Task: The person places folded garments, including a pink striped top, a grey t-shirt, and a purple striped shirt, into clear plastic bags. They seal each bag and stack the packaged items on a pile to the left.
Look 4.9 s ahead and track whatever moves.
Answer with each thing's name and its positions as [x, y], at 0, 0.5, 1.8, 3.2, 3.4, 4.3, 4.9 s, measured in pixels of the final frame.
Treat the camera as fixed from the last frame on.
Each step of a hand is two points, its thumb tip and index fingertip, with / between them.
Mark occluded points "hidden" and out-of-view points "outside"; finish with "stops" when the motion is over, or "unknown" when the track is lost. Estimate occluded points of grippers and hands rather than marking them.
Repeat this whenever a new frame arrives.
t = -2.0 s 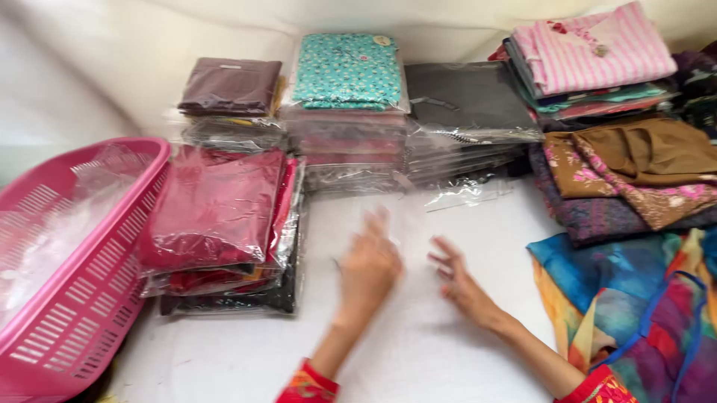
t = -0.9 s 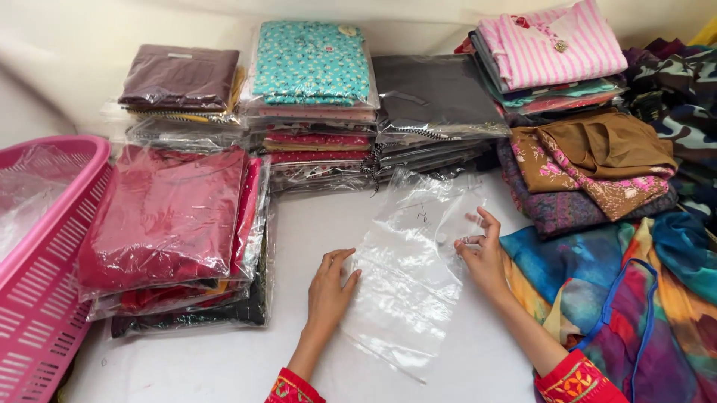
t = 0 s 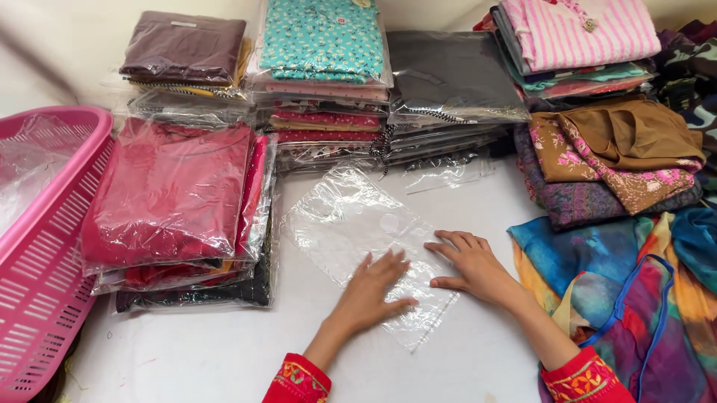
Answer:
small clear plastic bag with round sticker: [375, 255] [376, 241] stops
pink and white striped top: [580, 29] [580, 29] [591, 1] hidden [552, 1] [407, 259] [394, 283]
right hand: [431, 284]/[427, 243] [436, 282]/[436, 233] [606, 16]/[615, 14] unknown

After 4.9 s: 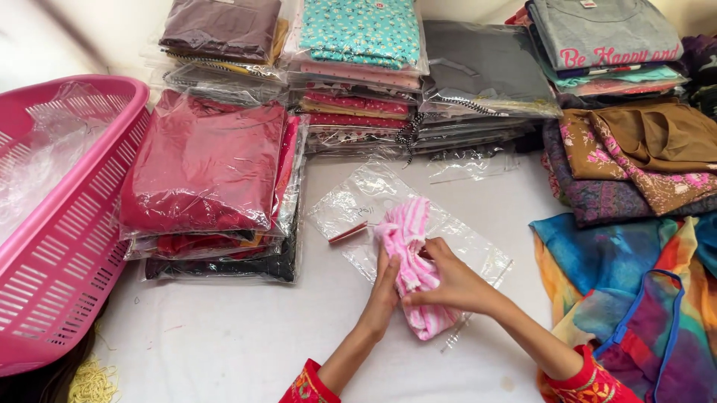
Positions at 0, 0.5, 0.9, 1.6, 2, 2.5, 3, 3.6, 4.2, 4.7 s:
small clear plastic bag with round sticker: [392, 229] [392, 229] [395, 234] [388, 232] [395, 232] [391, 233] [392, 231] [412, 262] [179, 120] hidden
pink and white striped top: [417, 266] [527, 236] [538, 282] [487, 291] [477, 312] [472, 301] [487, 321] [546, 261] [557, 247] [539, 255]
left hand: [390, 255]/[382, 234] [424, 273]/[427, 258] [436, 285]/[444, 269] [428, 274]/[433, 257] [426, 272]/[431, 256] [427, 276]/[434, 260] [431, 279]/[434, 255] [374, 244]/[353, 220] [183, 170]/[130, 161] unknown
right hand: [407, 298]/[421, 238] [541, 249]/[541, 218] [564, 299]/[552, 263] [492, 300]/[495, 267] [474, 308]/[459, 279] [462, 295]/[472, 253] [479, 316]/[480, 292] [553, 243]/[542, 221] [562, 237]/[540, 215] [551, 238]/[532, 222]

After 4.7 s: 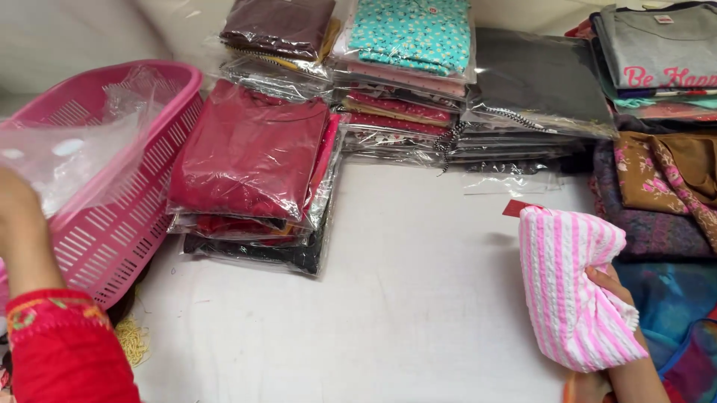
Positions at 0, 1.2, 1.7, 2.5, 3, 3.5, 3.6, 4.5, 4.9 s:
pink and white striped top: [571, 285] [573, 301] [573, 304] [572, 291] [598, 278] [598, 281] [605, 284] [557, 286] [522, 318]
large clear plastic bag: hidden [93, 164] [65, 99] [193, 85] [435, 205] [432, 211] [432, 199] [420, 231] [435, 231]
right hand: [587, 269]/[568, 250] [589, 283]/[585, 271] [590, 285]/[587, 273] [585, 274]/[574, 254] [626, 265]/[611, 246] [625, 270]/[609, 245] [622, 271]/[607, 246] [561, 303]/[577, 277] [536, 326]/[524, 290]

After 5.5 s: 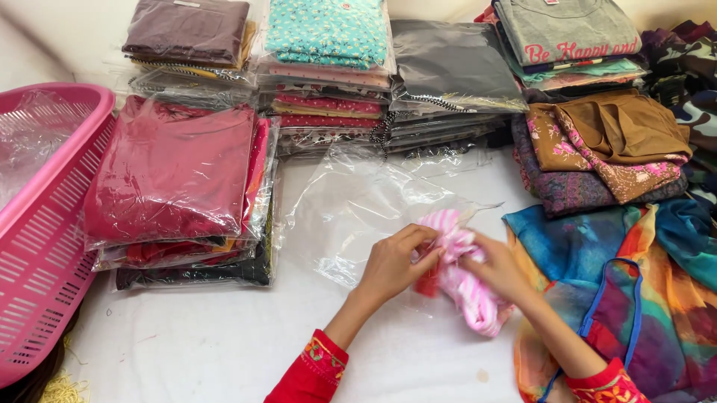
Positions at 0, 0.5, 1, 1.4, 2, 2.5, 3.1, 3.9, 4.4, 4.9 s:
pink and white striped top: [462, 271] [428, 248] [420, 278] [411, 261] [432, 259] [434, 271] [410, 257] [407, 252] [401, 247] [394, 247]
large clear plastic bag: [375, 224] [399, 213] [376, 244] [387, 237] [387, 243] [390, 251] [393, 243] [410, 252] stops
left hand: [444, 253]/[441, 242] [477, 291]/[484, 270] [461, 271]/[461, 248] [469, 280]/[473, 259] [422, 235]/[422, 222] [428, 250]/[431, 237] [475, 304]/[491, 282] [498, 325]/[499, 299] [497, 320]/[497, 299] [496, 319]/[494, 297]
right hand: [463, 261]/[459, 237] [434, 249]/[421, 229] [442, 274]/[431, 241] [439, 274]/[435, 254] [451, 274]/[440, 263] [432, 307]/[418, 274] [394, 290]/[370, 279] [387, 260]/[388, 208] [382, 260]/[379, 250] [376, 264]/[364, 236]

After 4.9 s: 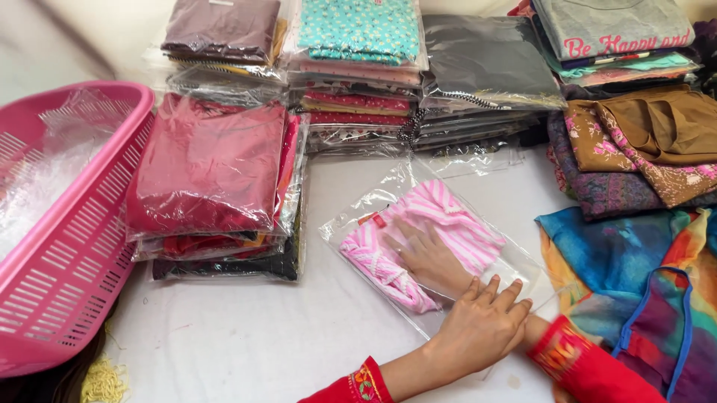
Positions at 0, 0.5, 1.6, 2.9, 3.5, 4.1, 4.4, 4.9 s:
pink and white striped top: [417, 246] [414, 240] [403, 238] [407, 253] [425, 243] [463, 203] [429, 234] [427, 233]
large clear plastic bag: [431, 253] [435, 253] [434, 259] [437, 291] [430, 253] [462, 206] [433, 243] [430, 241]
left hand: [523, 323]/[521, 301] [527, 327]/[527, 303] [528, 336]/[531, 309] [383, 332]/[371, 304] [376, 331]/[347, 302] [342, 238]/[320, 223] [356, 309]/[368, 292] [364, 271]/[339, 244]
right hand: [397, 262]/[386, 234] [410, 264]/[418, 197] [385, 266]/[363, 243] [621, 392]/[586, 373] [520, 265]/[518, 267] [574, 196]/[589, 189] [538, 278]/[529, 271] [501, 262]/[494, 250]

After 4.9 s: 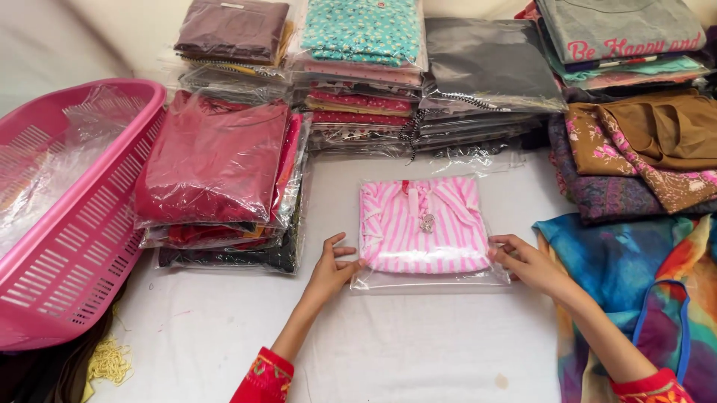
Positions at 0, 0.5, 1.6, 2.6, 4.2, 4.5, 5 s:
pink and white striped top: [422, 225] [423, 238] [213, 85] [218, 128] [242, 138] stops
large clear plastic bag: [426, 233] [427, 248] [204, 95] [213, 133] [240, 146] stops
left hand: [361, 260]/[339, 234] [372, 264]/[350, 243] [131, 127]/[87, 74] [219, 118]/[197, 91] [47, 115]/[51, 117] unknown
right hand: [495, 255]/[490, 244] [493, 262]/[495, 241] [306, 135]/[315, 72] [236, 146]/[232, 106] [373, 199]/[363, 169] [443, 258]/[440, 225] [442, 257]/[438, 226]

